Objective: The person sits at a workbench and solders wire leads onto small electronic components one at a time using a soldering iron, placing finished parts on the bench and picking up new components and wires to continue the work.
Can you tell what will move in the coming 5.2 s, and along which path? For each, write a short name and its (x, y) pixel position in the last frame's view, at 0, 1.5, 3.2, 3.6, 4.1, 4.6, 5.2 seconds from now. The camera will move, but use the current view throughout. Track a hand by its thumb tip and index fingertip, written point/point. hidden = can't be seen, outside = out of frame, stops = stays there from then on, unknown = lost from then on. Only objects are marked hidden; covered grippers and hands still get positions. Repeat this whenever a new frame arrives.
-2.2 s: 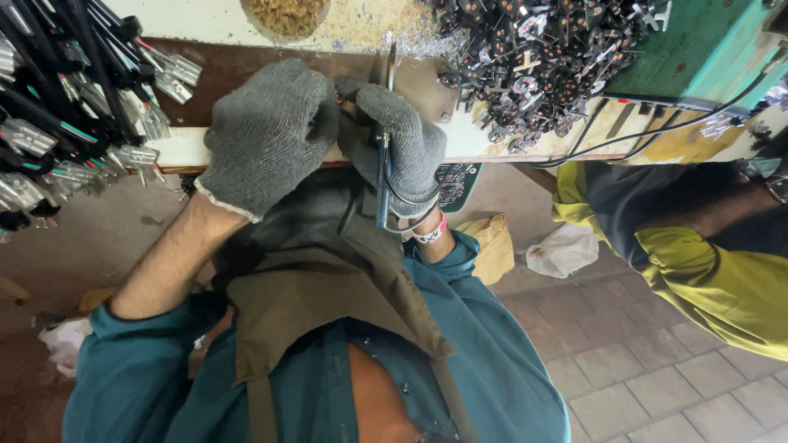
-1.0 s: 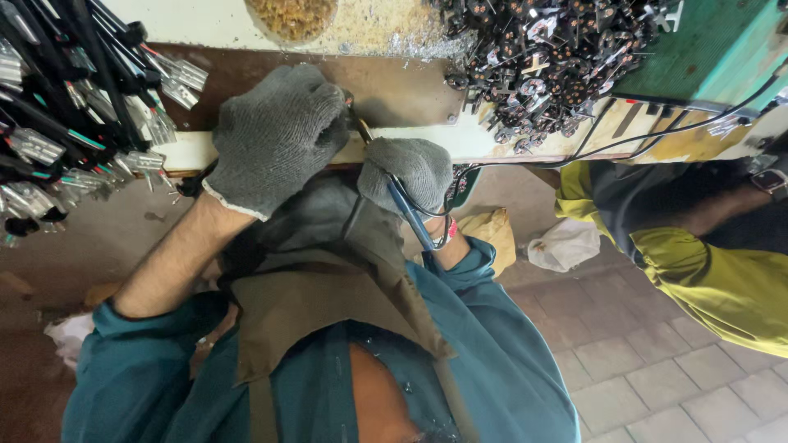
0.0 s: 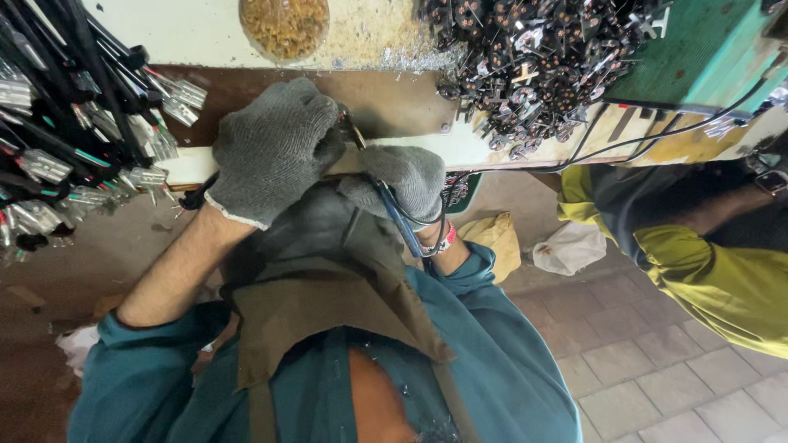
blue-handled soldering iron: (383, 188) (409, 171) (395, 153) (442, 152) (439, 156) (436, 150) (424, 153)
black cable with red and green leads: (265, 158) (262, 153) (281, 161) (253, 143) hidden hidden hidden
black cable with red and green leads: hidden hidden hidden hidden hidden (117, 14) (109, 112)
small round black component: hidden (390, 109) (379, 90) stops
left hand: (337, 141)/(328, 123) (332, 115)/(323, 114) (344, 146)/(341, 121) (322, 146)/(342, 105) (263, 111)/(230, 61) (140, 33)/(93, 1) (45, 48)/(111, 19)
right hand: (347, 179)/(364, 162) (401, 138)/(398, 124) (362, 125)/(386, 112) (416, 120)/(447, 111) (415, 123)/(440, 118) (413, 118)/(433, 112) (404, 118)/(417, 109)

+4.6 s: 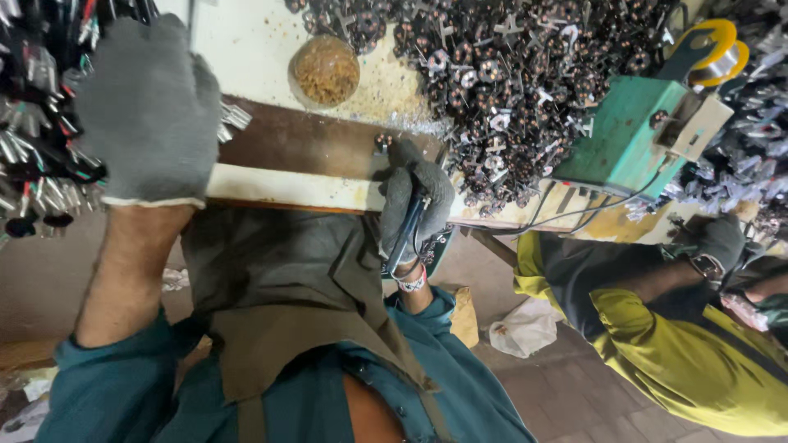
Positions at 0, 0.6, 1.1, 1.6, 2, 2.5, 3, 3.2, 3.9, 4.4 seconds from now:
blue-handled soldering iron: (419, 204) (408, 207) (421, 228) (439, 236) (395, 215) (399, 215) (399, 217) (407, 216) (405, 211) (404, 219)
black cable with red and green leads: (185, 55) (176, 119) (218, 98) (335, 214) (261, 197) (263, 198) (262, 198) (269, 202) (270, 204) (267, 196)
left hand: (197, 72)/(170, 43) (153, 63)/(199, 55) (183, 53)/(230, 66) (339, 222)/(343, 207) (321, 191)/(317, 179) (327, 194)/(321, 178) (319, 184)/(321, 181) (326, 188)/(325, 181) (334, 200)/(329, 198) (330, 213)/(330, 208)
right hand: (402, 176)/(419, 173) (394, 175)/(406, 170) (411, 196)/(418, 195) (420, 194)/(403, 184) (362, 198)/(387, 184) (340, 196)/(377, 183) (343, 193)/(360, 183) (349, 190)/(385, 176) (350, 184)/(392, 170) (367, 201)/(397, 176)

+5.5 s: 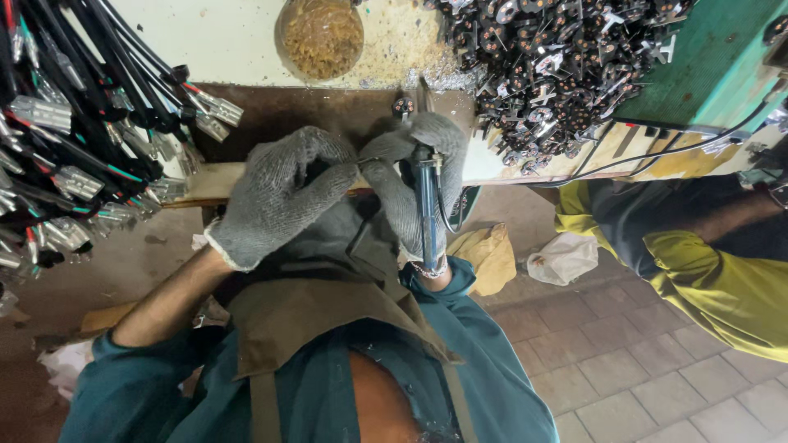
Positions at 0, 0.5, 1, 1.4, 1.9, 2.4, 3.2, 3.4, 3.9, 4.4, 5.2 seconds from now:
blue-handled soldering iron: (426, 175) (433, 176) (420, 171) (421, 172) (410, 174) (416, 201) (412, 203) stops
black cable with red and green leads: (283, 194) (290, 193) (220, 115) (266, 172) (270, 171) (270, 175) stops
small round black component: (403, 106) (403, 106) (396, 109) (373, 124) (357, 118) (360, 121) (360, 121) (360, 121) (360, 121) (360, 121) (363, 129)
left hand: (348, 176)/(343, 164) (355, 165)/(347, 159) (289, 76)/(264, 68) (333, 145)/(320, 134) (344, 143)/(339, 127) (345, 150)/(338, 137) (356, 151)/(347, 140) (358, 152)/(347, 136) (359, 159)/(346, 142) (357, 153)/(346, 148) (357, 156)/(344, 140)
right hand: (368, 170)/(418, 131) (382, 169)/(433, 140) (378, 139)/(418, 130) (382, 151)/(412, 140) (362, 158)/(405, 127) (395, 190)/(399, 174) (386, 193)/(393, 172) (388, 189)/(394, 167) (391, 193)/(395, 174) (399, 187)/(395, 173) (390, 201)/(393, 181)

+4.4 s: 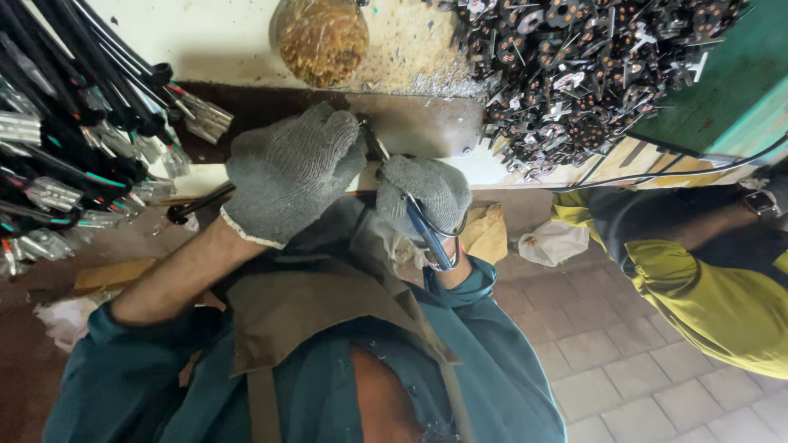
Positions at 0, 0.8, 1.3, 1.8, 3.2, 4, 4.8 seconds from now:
blue-handled soldering iron: (409, 201) (409, 199) (483, 191) (450, 225) (401, 194) (429, 180) (426, 212)
black cable with red and green leads: (264, 172) (267, 171) (264, 159) (254, 174) (260, 193) (278, 191) (278, 193)
small round black component: (362, 122) (363, 127) (362, 113) (356, 136) (350, 128) (361, 122) (366, 161)
left hand: (355, 149)/(344, 143) (355, 151)/(342, 133) (354, 137)/(348, 122) (346, 155)/(340, 144) (334, 171)/(329, 133) (349, 166)/(341, 161) (353, 175)/(349, 175)
right hand: (398, 181)/(395, 166) (388, 192)/(392, 173) (476, 174)/(474, 168) (412, 187)/(420, 180) (348, 176)/(360, 162) (364, 167)/(390, 154) (381, 183)/(391, 169)

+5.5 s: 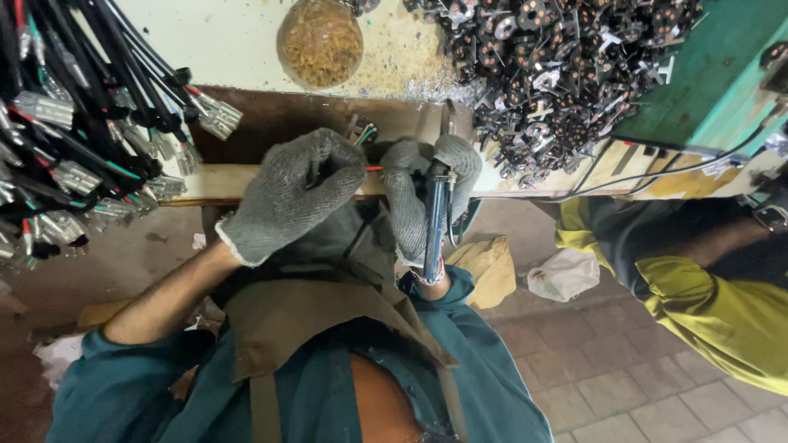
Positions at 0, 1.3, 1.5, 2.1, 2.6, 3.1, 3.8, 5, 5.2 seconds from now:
blue-handled soldering iron: (438, 191) (438, 201) (420, 203) (404, 192) (402, 190) (417, 195) (406, 221) stops
black cable with red and green leads: (289, 197) (186, 123) (253, 199) (281, 182) stops
small round black component: (366, 130) (217, 12) (325, 129) (356, 137) (359, 139) (361, 137) (362, 145) stops
left hand: (356, 175)/(352, 166) (266, 95)/(256, 97) (319, 177)/(314, 165) (348, 157)/(343, 142) (349, 158)/(347, 145) (352, 156)/(348, 143) (358, 164)/(344, 156) (360, 173)/(353, 148) (366, 173)/(359, 148)
right hand: (387, 172)/(434, 152) (399, 161)/(400, 149) (378, 164)/(397, 163) (366, 164)/(389, 155) (357, 170)/(385, 148) (387, 177)/(401, 164) (384, 211)/(387, 195) (383, 203)/(390, 187) (387, 206)/(394, 191)

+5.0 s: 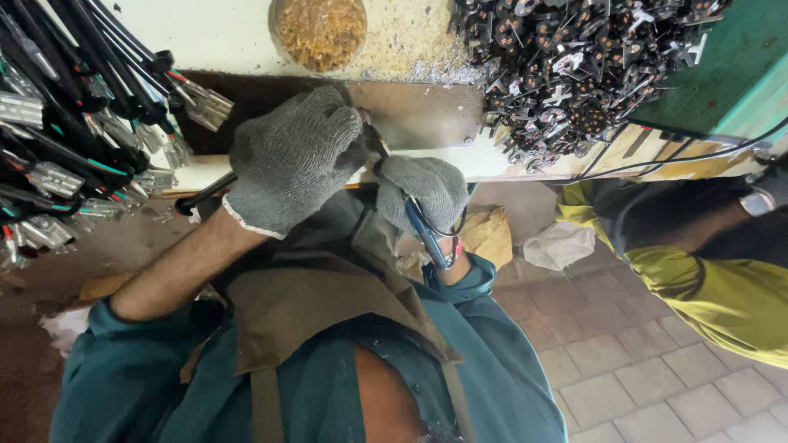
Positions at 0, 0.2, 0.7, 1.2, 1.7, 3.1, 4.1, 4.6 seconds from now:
blue-handled soldering iron: (409, 199) (413, 203) (398, 206) (400, 203) (473, 231) (440, 179) (382, 196) (417, 192)
black cable with red and green leads: (268, 160) (271, 164) (269, 167) (270, 164) (250, 163) (251, 154) (253, 154) (260, 165)
small round black component: (362, 117) (367, 122) (364, 124) (361, 121) (338, 118) (337, 109) (338, 114) (350, 129)
left hand: (360, 155)/(351, 129) (366, 157)/(358, 129) (359, 156)/(350, 144) (354, 157)/(350, 132) (341, 138)/(333, 128) (333, 134)/(317, 125) (331, 130)/(320, 125) (342, 152)/(338, 135)
right hand: (384, 186)/(391, 170) (388, 189)/(396, 174) (386, 193)/(382, 177) (384, 193)/(380, 174) (445, 158)/(455, 152) (404, 133)/(435, 129) (376, 149)/(386, 130) (374, 187)/(376, 166)

